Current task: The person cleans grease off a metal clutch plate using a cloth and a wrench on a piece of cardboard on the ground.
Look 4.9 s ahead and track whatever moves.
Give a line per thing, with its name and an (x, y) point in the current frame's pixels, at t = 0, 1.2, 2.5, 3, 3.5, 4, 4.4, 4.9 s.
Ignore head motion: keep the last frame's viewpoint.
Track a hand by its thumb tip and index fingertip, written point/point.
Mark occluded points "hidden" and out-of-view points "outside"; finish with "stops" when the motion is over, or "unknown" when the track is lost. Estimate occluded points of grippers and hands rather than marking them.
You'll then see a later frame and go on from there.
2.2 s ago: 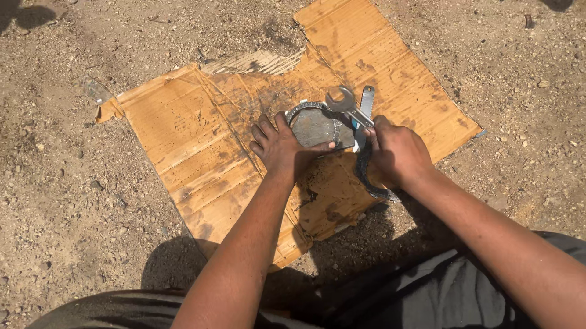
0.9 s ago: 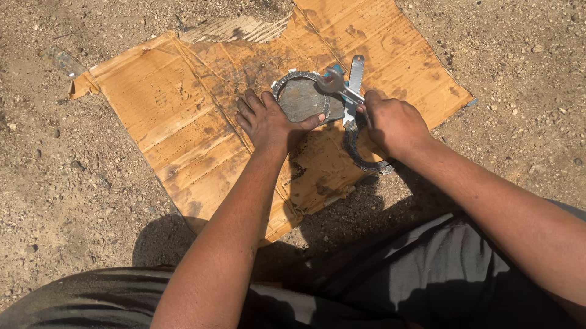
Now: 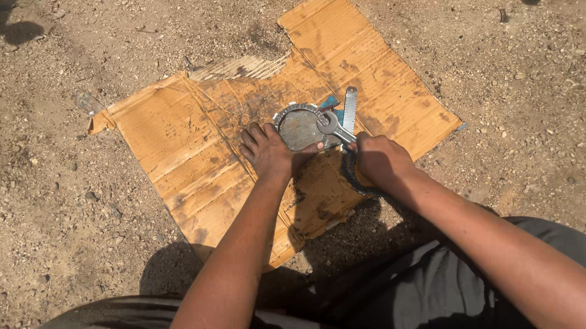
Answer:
steel open-end wrench: (359, 143) (366, 125) (393, 115) (378, 136) (374, 136) (372, 126) (367, 141) (373, 144)
left hand: (323, 152)/(265, 129) (303, 165)/(267, 123) (318, 159)/(279, 105) (318, 163)/(297, 105) (320, 163)/(297, 106) (322, 162)/(297, 107) (318, 161)/(295, 106) (323, 161)/(297, 106)
right hand: (363, 150)/(367, 147) (351, 112)/(380, 137) (381, 119)/(391, 121) (354, 141)/(382, 144) (345, 141)/(375, 149) (351, 128)/(371, 147) (344, 133)/(369, 148) (350, 133)/(367, 145)

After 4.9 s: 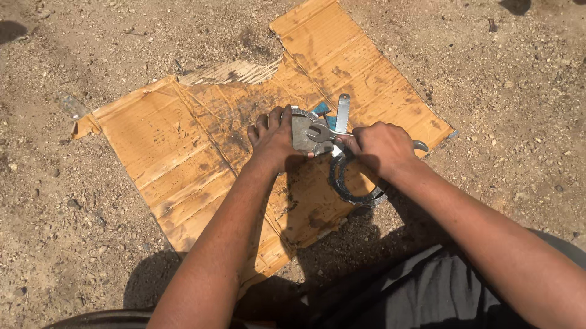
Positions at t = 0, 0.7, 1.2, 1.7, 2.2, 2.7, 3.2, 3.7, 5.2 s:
steel open-end wrench: (366, 140) (350, 152) (366, 119) (355, 147) (363, 122) (354, 134) (352, 150) (349, 125) (351, 149)
left hand: (317, 158)/(289, 102) (311, 163)/(278, 111) (310, 163)/(280, 111) (313, 162)/(280, 108) (313, 164)/(278, 110) (313, 161)/(278, 110) (312, 162)/(279, 110) (313, 159)/(277, 108) (312, 156)/(274, 107)
right hand: (344, 129)/(361, 141) (339, 147)/(355, 155) (355, 122)/(362, 137) (344, 136)/(354, 147) (348, 121)/(356, 138) (347, 131)/(359, 145) (340, 138)/(355, 152) (342, 131)/(352, 142) (342, 142)/(356, 147)

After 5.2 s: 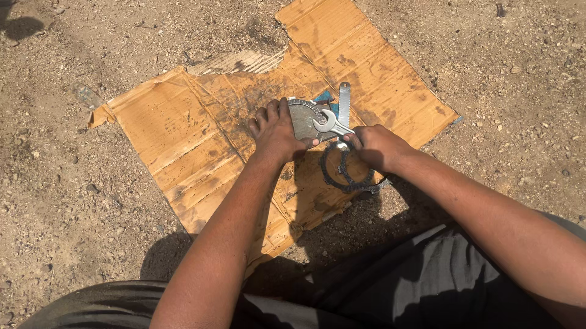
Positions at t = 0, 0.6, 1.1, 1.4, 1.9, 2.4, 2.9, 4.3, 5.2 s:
steel open-end wrench: (356, 139) (357, 134) (351, 118) (352, 128) (360, 127) (357, 101) (360, 139) (369, 99) (364, 115)
left hand: (319, 146)/(282, 99) (317, 147)/(281, 99) (317, 145)/(280, 98) (318, 145)/(279, 97) (317, 146)/(280, 100) (318, 145)/(280, 99) (315, 143)/(276, 97) (319, 145)/(282, 100) (319, 147)/(296, 98)
right hand: (347, 132)/(362, 138) (353, 117)/(363, 131) (341, 117)/(351, 130) (340, 120)/(350, 131) (354, 115)/(363, 128) (347, 111)/(356, 125) (347, 126)/(359, 134) (356, 107)/(365, 124) (356, 114)/(361, 115)

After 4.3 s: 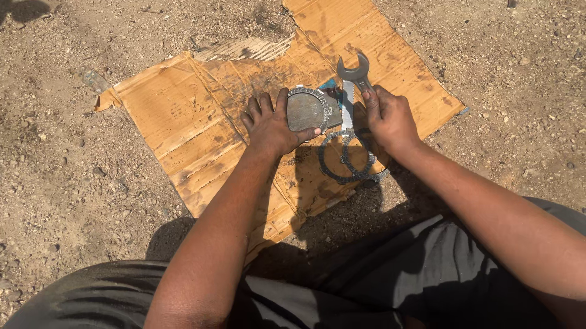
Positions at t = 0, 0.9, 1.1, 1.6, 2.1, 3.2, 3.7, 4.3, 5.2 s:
steel open-end wrench: (370, 96) (364, 112) (365, 121) (365, 111) (365, 128) (369, 123) (367, 113) (365, 118) (371, 99)
silvery clutch plate ring: (303, 112) (298, 122) (299, 121) (299, 125) (299, 124) (297, 118) (299, 122) stops
left hand: (320, 141)/(283, 96) (319, 143)/(297, 94) stops
right hand: (356, 103)/(365, 120) (357, 111)/(361, 112) (351, 114)/(362, 125) (352, 113)/(365, 125) (348, 117)/(361, 126) (352, 118)/(368, 125) (348, 113)/(359, 130) (345, 113)/(359, 127) (352, 94)/(362, 106)

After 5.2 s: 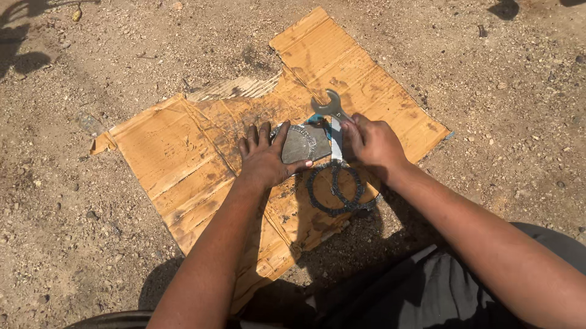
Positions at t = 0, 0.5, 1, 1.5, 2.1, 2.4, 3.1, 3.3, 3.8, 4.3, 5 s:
steel open-end wrench: (355, 127) (353, 142) (357, 104) (338, 160) (379, 83) (403, 118) (353, 124) (343, 144) (370, 94) (351, 147) (347, 153)
silvery clutch plate ring: (290, 149) (287, 150) (289, 147) (287, 148) (288, 146) (288, 133) (282, 141) (281, 141) (285, 134) (285, 140) (285, 142)
left hand: (311, 169)/(286, 123) (310, 168)/(286, 123) (311, 169)/(285, 123) (311, 168)/(284, 120) (311, 165)/(283, 120) (311, 159)/(281, 116) (305, 161)/(273, 115) stops
right hand: (336, 123)/(347, 133) (339, 138)/(351, 142) (341, 115)/(350, 121) (342, 161)/(338, 154) (374, 99)/(368, 103) (395, 131)/(396, 129) (366, 140)/(363, 149) (356, 152)/(361, 153) (363, 118)/(373, 135) (351, 135)/(369, 145) (348, 145)/(362, 153)

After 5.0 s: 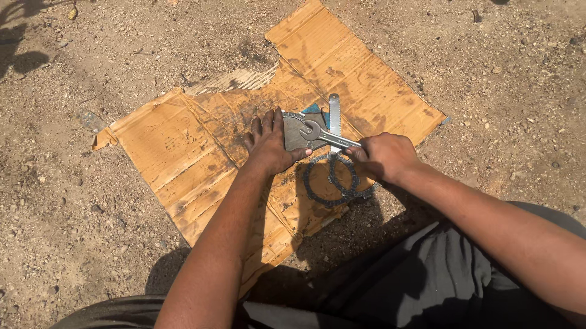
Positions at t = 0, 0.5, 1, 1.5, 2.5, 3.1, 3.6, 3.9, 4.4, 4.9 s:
steel open-end wrench: (351, 145) (354, 100) (361, 122) (349, 128) (367, 117) (358, 140) (352, 113) (347, 133) (362, 92) (340, 140)
right hand: (351, 138)/(365, 145) (353, 119)/(362, 131) (359, 129)/(371, 138) (352, 127)/(370, 140) (374, 126)/(378, 124) (362, 130)/(375, 141) (357, 117)/(372, 129) (351, 130)/(364, 127) (352, 115)/(366, 128) (345, 135)/(363, 145)

